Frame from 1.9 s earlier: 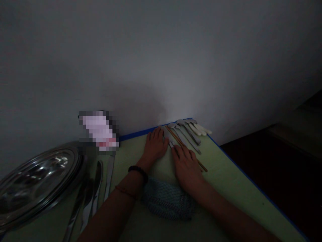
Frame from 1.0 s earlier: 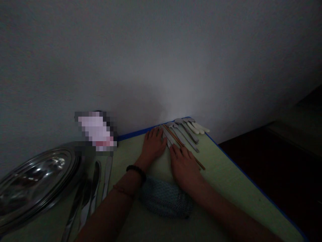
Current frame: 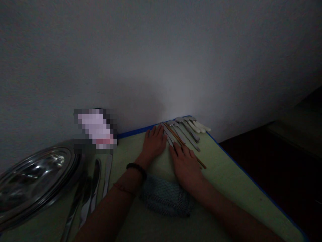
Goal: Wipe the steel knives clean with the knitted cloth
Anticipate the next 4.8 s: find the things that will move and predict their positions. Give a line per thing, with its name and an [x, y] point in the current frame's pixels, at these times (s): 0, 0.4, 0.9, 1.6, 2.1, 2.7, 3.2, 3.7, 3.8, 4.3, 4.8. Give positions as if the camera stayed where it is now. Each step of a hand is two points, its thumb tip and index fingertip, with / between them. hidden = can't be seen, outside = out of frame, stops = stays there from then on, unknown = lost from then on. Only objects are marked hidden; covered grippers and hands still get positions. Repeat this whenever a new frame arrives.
steel table knife: [86, 202] [86, 202] [86, 202] [86, 202] [86, 202] [86, 202] outside [95, 212] [96, 211] [95, 212] [88, 214]
steel chopsticks: [172, 139] [172, 139] [172, 140] [173, 139] [176, 149] stops
left hand: [166, 136]/[163, 127] [167, 136]/[164, 127] [167, 136]/[163, 127] [165, 135]/[162, 127] [117, 178]/[123, 161] outside/[105, 204] [86, 223]/[91, 207] [91, 204]/[100, 178] [92, 203]/[102, 180] [86, 206]/[108, 178] [82, 208]/[102, 174]
right hand: [177, 157]/[171, 145] [178, 157]/[172, 145] [178, 155]/[173, 144] [177, 155]/[172, 144] [143, 200]/[139, 181] [132, 181]/[130, 167] [132, 178]/[131, 167] stops

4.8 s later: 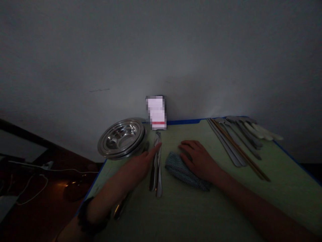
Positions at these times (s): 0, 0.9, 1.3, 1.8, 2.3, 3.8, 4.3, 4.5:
blue-green knitted cloth: [185, 173] [185, 173] [187, 160] [196, 153] [195, 147] [197, 151] stops
steel table knife: [153, 166] [164, 157] [165, 156] [166, 157] [167, 157] [171, 163] [172, 165] [172, 165]
left hand: [148, 161]/[160, 143] [172, 144]/[170, 139] [173, 144]/[171, 139] [174, 146]/[174, 136] [174, 146]/[176, 145] [180, 156]/[177, 159] [181, 160]/[177, 163] [181, 160]/[177, 163]
right hand: [182, 155]/[179, 147] [196, 147]/[192, 143] [185, 162]/[186, 156] [201, 139]/[198, 144] [207, 136]/[200, 132] [201, 138]/[198, 137] [201, 139]/[199, 137] [199, 140]/[197, 137]

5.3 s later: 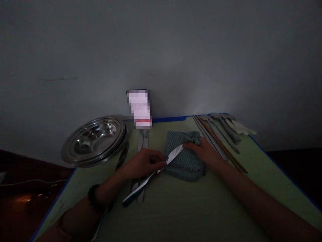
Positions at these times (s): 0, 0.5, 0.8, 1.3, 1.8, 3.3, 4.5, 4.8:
blue-green knitted cloth: [185, 157] [184, 157] [185, 159] [184, 159] [188, 148] [174, 148] [180, 141] [181, 144]
steel table knife: [156, 171] [157, 171] [155, 173] [155, 173] [162, 161] [167, 155] stops
left hand: [166, 165]/[162, 168] [166, 165]/[162, 168] [166, 166]/[162, 169] [166, 165]/[162, 169] [163, 168]/[155, 176] [165, 159]/[160, 171] [165, 161]/[154, 172] [165, 161]/[154, 172]
right hand: [183, 144]/[183, 144] [184, 142]/[184, 144] [182, 145]/[183, 147] [183, 144]/[183, 146] [190, 135]/[189, 134] [179, 153]/[177, 145] [186, 137]/[186, 134] [182, 141]/[184, 136]

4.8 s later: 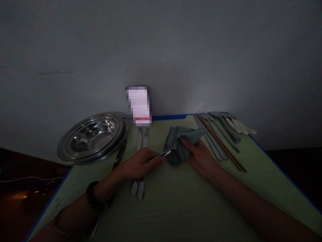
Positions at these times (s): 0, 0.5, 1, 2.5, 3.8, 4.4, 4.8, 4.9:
blue-green knitted cloth: [181, 143] [183, 142] [182, 145] [197, 90] [187, 82] [197, 86] [194, 81] [196, 84]
steel table knife: [169, 152] [170, 151] [170, 152] [177, 102] [187, 94] [180, 104] [185, 103] [186, 104]
left hand: [165, 160]/[153, 170] [165, 160]/[152, 169] [165, 160]/[153, 170] [162, 103]/[158, 123] [171, 109]/[170, 124] [177, 112]/[169, 134] [184, 113]/[176, 136] [183, 116]/[174, 139]
right hand: [183, 140]/[185, 134] [202, 129]/[191, 130] [190, 134]/[188, 133] [220, 82]/[211, 74] [202, 74]/[196, 71] [223, 62]/[209, 64] [221, 60]/[215, 54] [221, 63]/[215, 58]

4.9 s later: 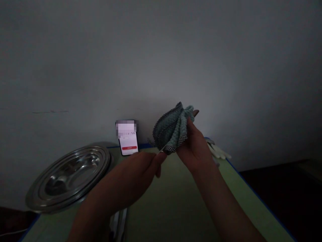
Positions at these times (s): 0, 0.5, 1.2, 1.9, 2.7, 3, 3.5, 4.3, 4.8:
blue-green knitted cloth: [173, 128] [175, 128] [161, 136] [174, 132] [167, 135] [166, 134] [165, 134] [194, 126] [176, 130]
steel table knife: [166, 145] [167, 149] [161, 149] [161, 144] [166, 142] [167, 141] [169, 140] [162, 159] [162, 147]
left hand: [163, 157]/[157, 177] [159, 163]/[151, 180] [158, 163]/[158, 171] [134, 129]/[145, 146] [160, 148]/[152, 169] [163, 154]/[156, 164] [164, 148]/[162, 157] [154, 171]/[138, 190] [160, 154]/[154, 167]
right hand: [189, 114]/[183, 113] [192, 118]/[181, 117] [174, 125]/[168, 125] [186, 122]/[178, 120] [181, 126]/[170, 124] [180, 126]/[170, 125] [175, 129]/[167, 130] [203, 119]/[195, 116] [189, 123]/[180, 121]

